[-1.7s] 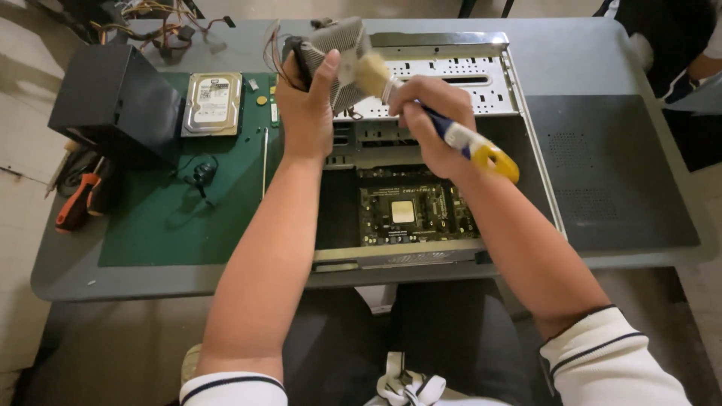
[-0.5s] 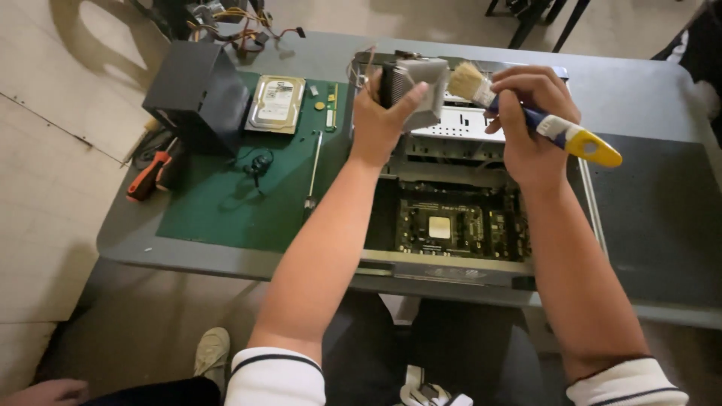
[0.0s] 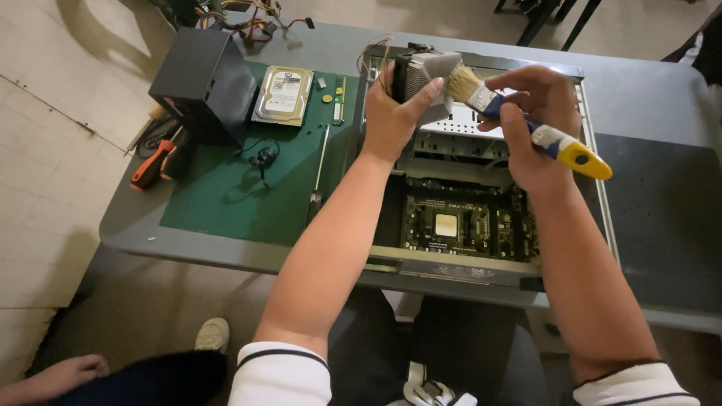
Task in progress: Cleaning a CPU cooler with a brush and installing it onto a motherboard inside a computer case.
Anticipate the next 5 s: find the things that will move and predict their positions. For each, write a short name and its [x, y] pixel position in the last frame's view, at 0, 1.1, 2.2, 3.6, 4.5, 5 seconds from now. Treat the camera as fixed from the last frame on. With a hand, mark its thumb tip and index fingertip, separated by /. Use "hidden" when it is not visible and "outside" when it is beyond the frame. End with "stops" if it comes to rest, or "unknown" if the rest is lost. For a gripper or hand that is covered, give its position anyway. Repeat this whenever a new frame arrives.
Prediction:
CPU cooler with aluminium heatsink and black fan: [424, 83] [415, 80] [410, 81] [406, 79] [424, 92] [415, 92]
paintbrush with blue and yellow handle: [525, 122] [513, 106] [550, 93] [530, 86] [541, 111] [548, 108]
left hand: [440, 84]/[428, 75] [429, 78]/[419, 75] [417, 72]/[412, 70] [405, 70]/[400, 55] [419, 74]/[422, 67] [396, 66]/[425, 65]
right hand: [502, 107]/[509, 84] [529, 103]/[509, 99] [578, 84]/[550, 83] [557, 83]/[548, 79] [601, 75]/[563, 114] [613, 69]/[584, 115]

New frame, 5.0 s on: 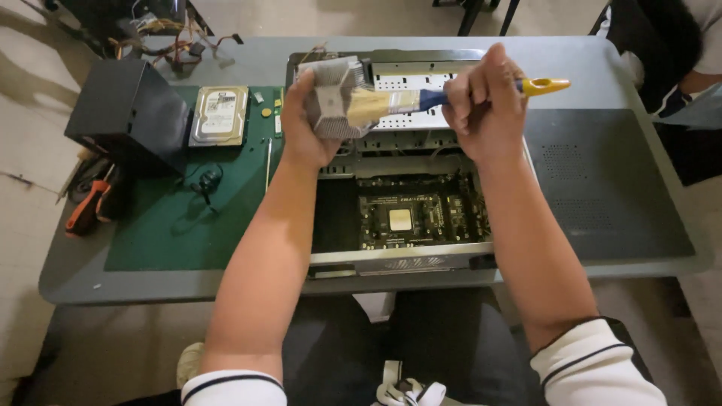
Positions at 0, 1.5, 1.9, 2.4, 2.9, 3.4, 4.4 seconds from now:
CPU cooler with aluminium heatsink and black fan: [335, 97] [332, 78] [337, 80] [343, 84] [372, 90] [366, 100] [364, 105]
paintbrush with blue and yellow handle: [453, 97] [402, 129] [412, 122] [423, 104] [415, 127] [487, 71] [469, 72]
left hand: [309, 75]/[341, 69] [307, 63]/[327, 65] [315, 65]/[329, 68] [317, 67]/[334, 66] [377, 100]/[360, 62] [378, 112]/[364, 65] [368, 100]/[363, 93]
right hand: [500, 53]/[487, 99] [412, 114]/[398, 130] [426, 101]/[411, 121] [436, 99]/[416, 116] [424, 96]/[413, 120] [531, 51]/[493, 73] [456, 77]/[458, 77]

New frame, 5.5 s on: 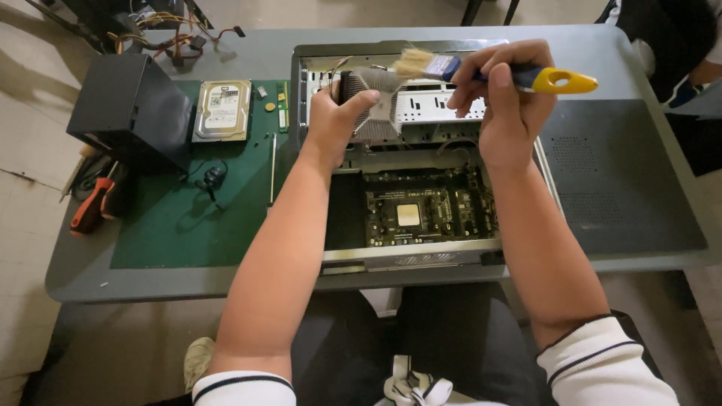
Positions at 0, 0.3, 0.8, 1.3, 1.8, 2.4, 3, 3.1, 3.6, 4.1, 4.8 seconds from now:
CPU cooler with aluminium heatsink and black fan: [371, 103] [379, 103] [383, 92] [377, 98] [380, 101] [393, 110] [394, 114] [387, 108] [384, 100] [375, 93] [301, 250]
paintbrush with blue and yellow handle: [491, 72] [489, 73] [473, 65] [438, 68] [431, 76] [450, 68] [464, 61] [482, 57] [466, 73] [523, 64] [579, 202]
left hand: [376, 95]/[367, 96] [381, 103]/[379, 89] [396, 116]/[381, 78] [396, 122]/[383, 78] [400, 124]/[388, 81] [404, 124]/[392, 85] [396, 120]/[389, 75] [391, 114]/[379, 73] [393, 109]/[375, 64] [396, 109]/[374, 61] [320, 274]/[272, 234]
right hand: [501, 69]/[493, 70] [500, 73]/[494, 71] [446, 72]/[447, 66] [404, 100]/[410, 95] [409, 98]/[414, 103] [430, 91]/[433, 95] [434, 68]/[446, 63] [465, 56]/[470, 48] [478, 70]/[478, 56] [534, 54]/[517, 56] [577, 211]/[573, 198]

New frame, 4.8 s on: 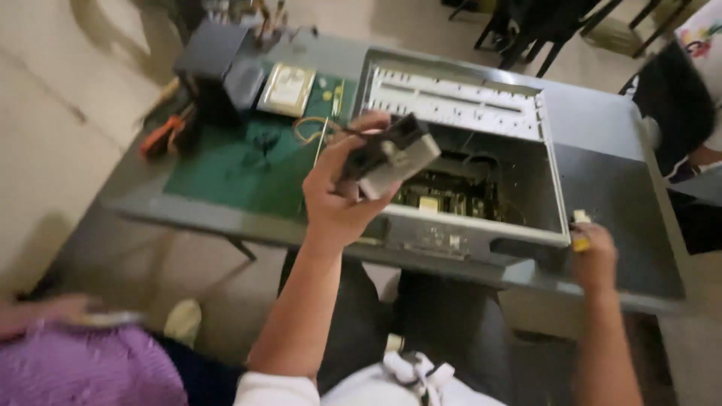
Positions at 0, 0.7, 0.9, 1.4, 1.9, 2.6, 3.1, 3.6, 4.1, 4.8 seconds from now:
CPU cooler with aluminium heatsink and black fan: [390, 156] [474, 179] [473, 175] [458, 190] [443, 204] [444, 211] [442, 214] [440, 208] [442, 210] [446, 211]
paintbrush with blue and yellow handle: [581, 231] [579, 211] stops
left hand: [396, 181]/[378, 136] [495, 203]/[507, 193] [456, 206]/[485, 188] [422, 158]/[435, 139] [381, 163]/[400, 151] [380, 156]/[399, 149] [382, 155]/[401, 152] [381, 155]/[401, 152] [408, 221]/[419, 189] [427, 224]/[418, 208]
right hand: [578, 238]/[576, 225] [479, 239]/[476, 147] [455, 211]/[454, 159] [456, 216]/[449, 167] [440, 232]/[438, 182] [444, 239]/[433, 187] [446, 241]/[434, 191] [447, 238]/[428, 184] [475, 215]/[480, 211] [462, 223]/[471, 222]

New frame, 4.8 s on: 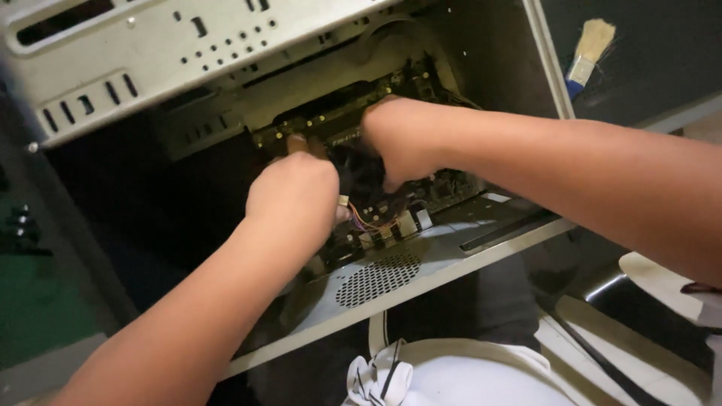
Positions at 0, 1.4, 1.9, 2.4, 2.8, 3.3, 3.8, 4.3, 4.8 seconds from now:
CPU cooler with aluminium heatsink and black fan: [355, 169] [354, 170] [352, 165] [346, 165] [348, 164] [346, 155] [353, 161] [345, 174] [355, 175]
left hand: [338, 212]/[311, 192] [321, 195]/[316, 192] [320, 208]/[314, 181] [304, 162]/[309, 135] [293, 172]/[346, 110] [320, 150]/[358, 124] [319, 145]/[336, 151] [314, 219]/[340, 115] [316, 206]/[340, 138]
right hand: [389, 176]/[402, 164] [385, 164]/[393, 158] [395, 158]/[400, 155] [386, 165]/[388, 149] [383, 161]/[385, 142] [378, 169]/[382, 154] [385, 161]/[388, 146] [390, 158]/[399, 160] [394, 158]/[406, 167]

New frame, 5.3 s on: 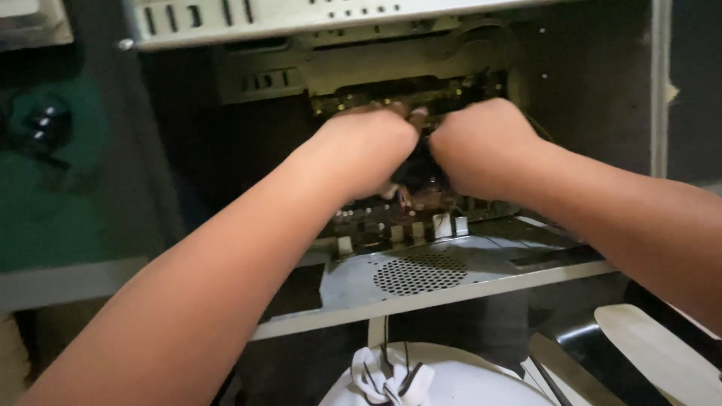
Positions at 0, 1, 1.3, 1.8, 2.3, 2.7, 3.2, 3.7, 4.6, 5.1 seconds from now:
CPU cooler with aluminium heatsink and black fan: [417, 160] [427, 163] [429, 163] [432, 165] [437, 162] [444, 160] [444, 159] [429, 154] [422, 161] [425, 161]
left hand: [378, 197]/[403, 131] [381, 168]/[400, 134] [374, 178]/[399, 136] [384, 169]/[405, 144] [402, 153]/[414, 147] [414, 149]/[425, 145] [405, 150]/[422, 145] [365, 142]/[374, 125] [384, 152]/[383, 160] [381, 142]/[384, 153]
right hand: [462, 159]/[469, 169] [463, 163]/[467, 156] [461, 166]/[466, 161] [459, 164]/[467, 161] [451, 165]/[464, 155] [439, 162]/[458, 149] [440, 161]/[453, 151] [450, 160]/[466, 150] [464, 160]/[473, 158] [460, 165]/[462, 154]

